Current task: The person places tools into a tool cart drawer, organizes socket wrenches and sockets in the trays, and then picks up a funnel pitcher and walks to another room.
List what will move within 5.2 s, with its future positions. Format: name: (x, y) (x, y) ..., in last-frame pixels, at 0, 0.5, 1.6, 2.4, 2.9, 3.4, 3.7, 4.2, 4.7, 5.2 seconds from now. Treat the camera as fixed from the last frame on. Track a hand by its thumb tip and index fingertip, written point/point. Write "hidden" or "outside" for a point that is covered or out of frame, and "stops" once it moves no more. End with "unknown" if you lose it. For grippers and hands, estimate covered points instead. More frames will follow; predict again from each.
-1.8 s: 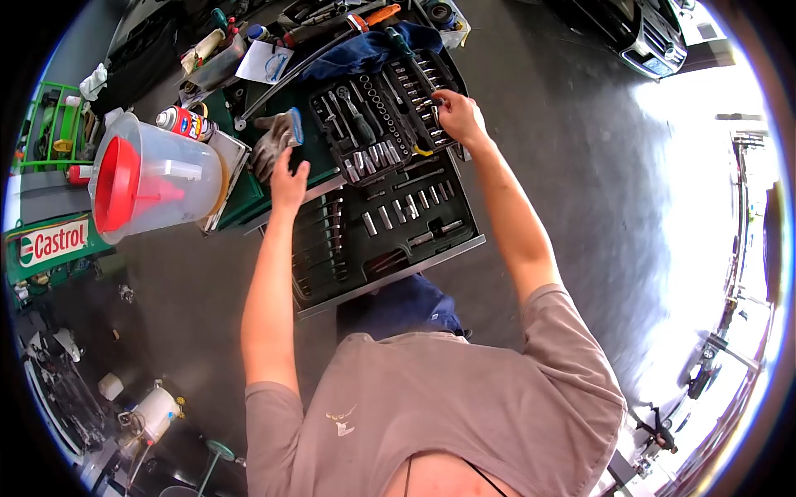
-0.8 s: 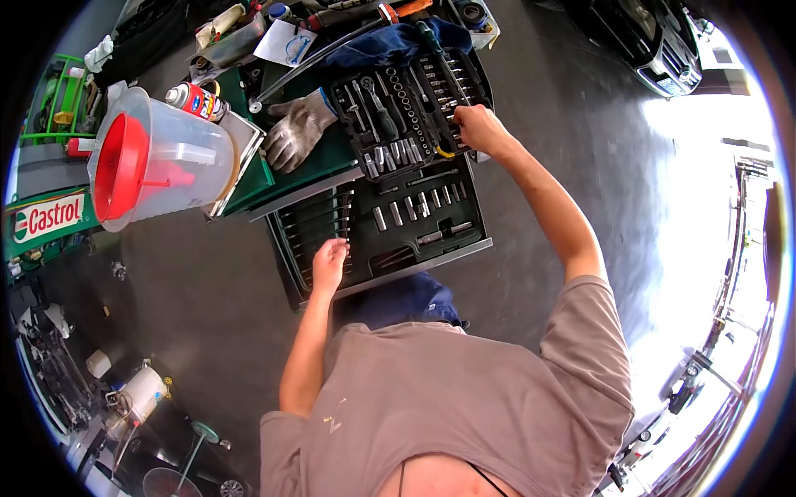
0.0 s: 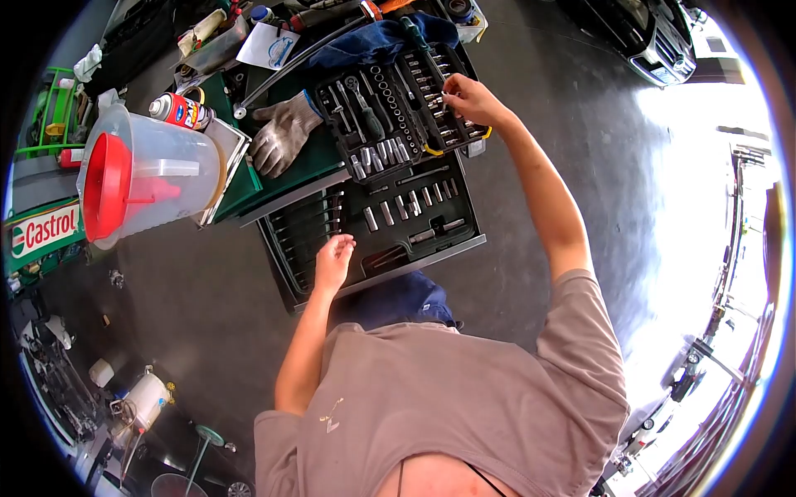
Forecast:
open black socket set case: (400, 112) (400, 112) (400, 112) (405, 109) (406, 106) (406, 106) (406, 106) (400, 108) (399, 94) (399, 94)
left hand: (351, 242)/(351, 236) (378, 168)/(373, 145) (376, 182)/(374, 149) (375, 182)/(371, 149) (371, 155)/(369, 150) (365, 152)/(355, 146) (371, 191)/(353, 175) (366, 181)/(346, 175) (343, 217)/(337, 216) (313, 315)/(316, 316)
right hand: (443, 98)/(445, 94) (415, 110)/(420, 107) (452, 107)/(450, 103) (430, 157)/(443, 120) (392, 158)/(389, 151) (378, 152)/(385, 145) (378, 149)/(383, 143) (401, 171)/(407, 168) (413, 190)/(416, 177) (394, 266)/(393, 259)

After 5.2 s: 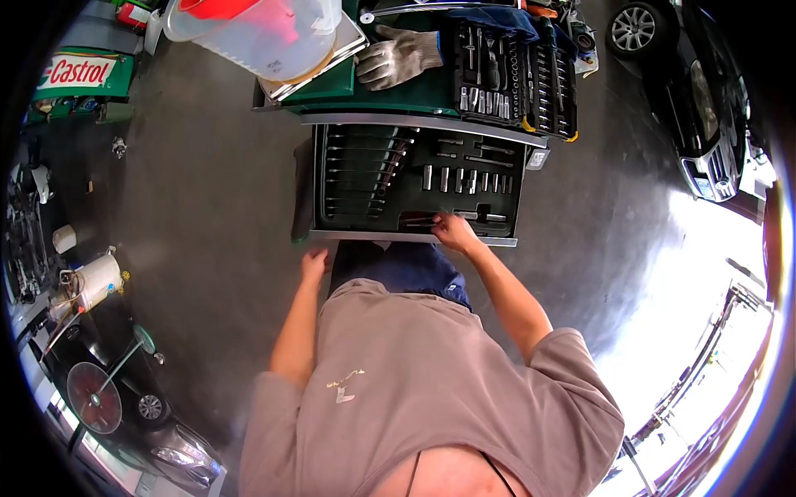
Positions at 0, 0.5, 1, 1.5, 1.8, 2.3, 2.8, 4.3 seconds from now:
clear plastic pitcher with red funnel: (259, 25) (259, 25) (259, 25) (259, 25) (259, 25) (269, 7) (278, 4) (320, 376)
left hand: (325, 248)/(326, 250) (334, 247)/(325, 242) (330, 276)/(329, 264) (320, 252)/(320, 246) (337, 198)/(340, 190) (349, 47)/(321, 25) (345, 4)/outside (326, 379)/(330, 377)
right hand: (435, 229)/(436, 222) (424, 203)/(426, 202) (412, 190)/(415, 190) (452, 228)/(450, 226) (455, 240)/(455, 239) (456, 237)/(453, 237) (459, 238)/(456, 238) (405, 258)/(406, 262)

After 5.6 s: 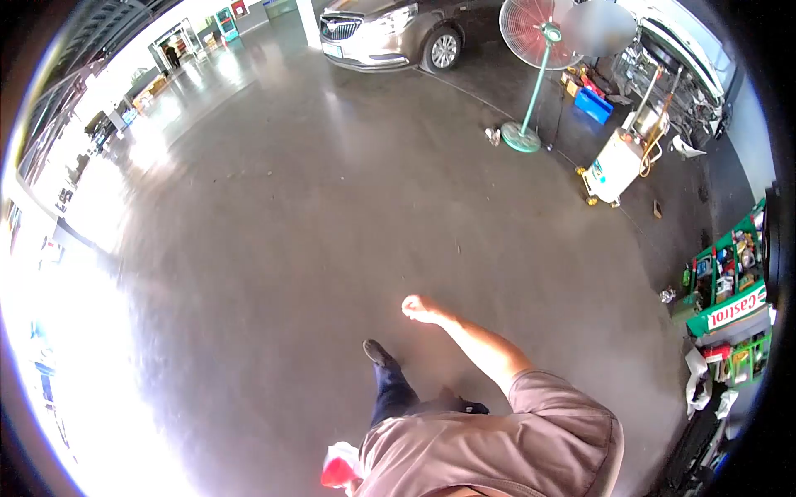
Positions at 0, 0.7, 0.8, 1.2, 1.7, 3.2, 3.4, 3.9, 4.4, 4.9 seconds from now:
clear plastic pitcher with red funnel: (342, 466) (229, 242) (219, 214) (210, 180) (199, 146) (196, 92) (199, 84) (201, 70) (199, 67) (203, 52)
left hand: (353, 472)/(359, 473) (228, 254)/(229, 253) (217, 226)/(218, 224) (209, 182)/(209, 183) (197, 146)/(197, 146) (196, 92)/(197, 93) (198, 85)/(198, 85) (200, 69)/(200, 70) (200, 63)/(201, 64) (202, 49)/(202, 50)
right hand: (409, 313)/(411, 313) (369, 219)/(371, 222) (341, 178)/(342, 180) (265, 100)/(266, 102) (263, 119)/(264, 121) (220, 52)/(220, 53) (231, 58)/(233, 58) (232, 56)/(232, 56) (209, 23)/(208, 24) (207, 13)/(207, 14)

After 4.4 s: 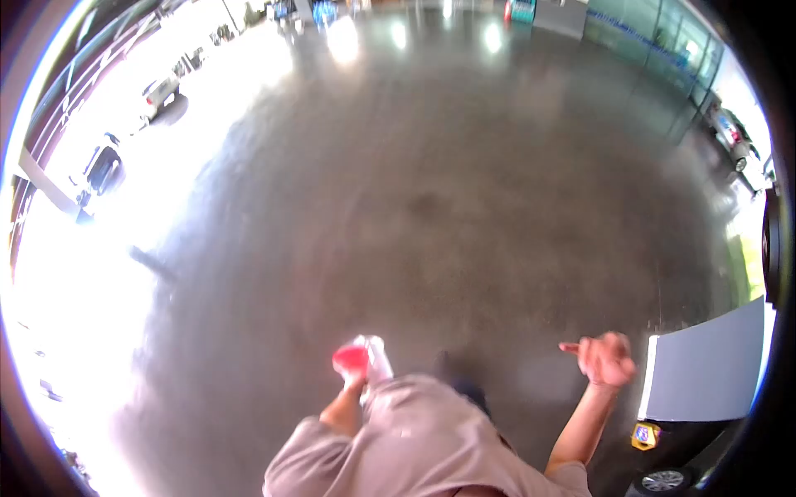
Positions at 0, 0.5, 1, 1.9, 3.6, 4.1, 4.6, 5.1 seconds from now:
clear plastic pitcher with red funnel: (362, 360) (445, 168) (432, 196) (432, 105) (400, 14) (406, 2) outside outside
left hand: (368, 375)/(368, 378) (439, 179)/(442, 183) (436, 209)/(438, 213) (442, 107)/(441, 112) (400, 14)/(400, 15) (405, 1)/(405, 2) outside outside
right hand: (624, 367)/(608, 359) outside/(609, 0) outside outside (443, 4)/(444, 5) outside outside outside

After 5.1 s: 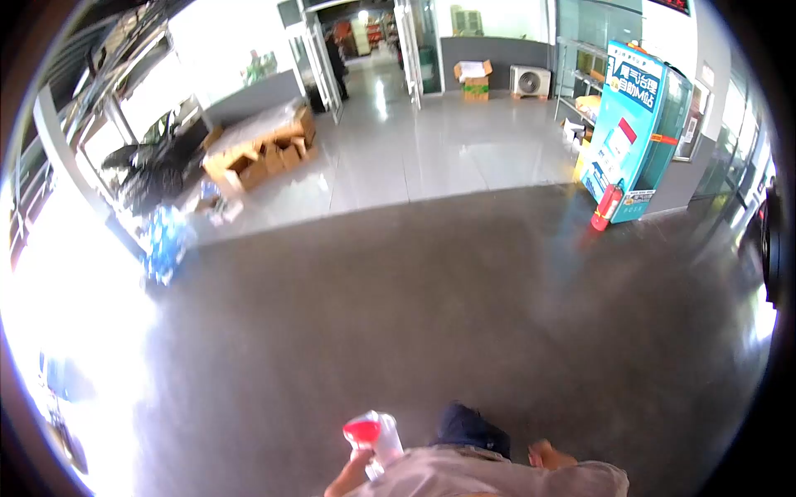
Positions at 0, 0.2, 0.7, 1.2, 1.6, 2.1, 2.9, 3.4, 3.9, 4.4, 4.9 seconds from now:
clear plastic pitcher with red funnel: (374, 439) (357, 374) (325, 233) (327, 167) (337, 132) (343, 111) (348, 86) (349, 81) (354, 69) (356, 64) (359, 60)
left hand: (368, 449)/(368, 448) (354, 367)/(354, 368) (331, 231)/(331, 234) (323, 173)/(323, 175) (337, 134)/(338, 136) (342, 110)/(342, 112) (348, 86)/(348, 87) (349, 81)/(348, 82) (353, 68)/(353, 70) (355, 64)/(354, 65) (358, 60)/(358, 61)
right hand: (532, 451)/(536, 452) (516, 396)/(518, 402) (398, 143)/(397, 146) (407, 161)/(408, 164) (380, 92)/(381, 94) (400, 108)/(401, 109) (390, 83)/(391, 83) (389, 78)/(390, 79) (385, 66)/(386, 66) (384, 60)/(385, 60) (386, 58)/(386, 58)

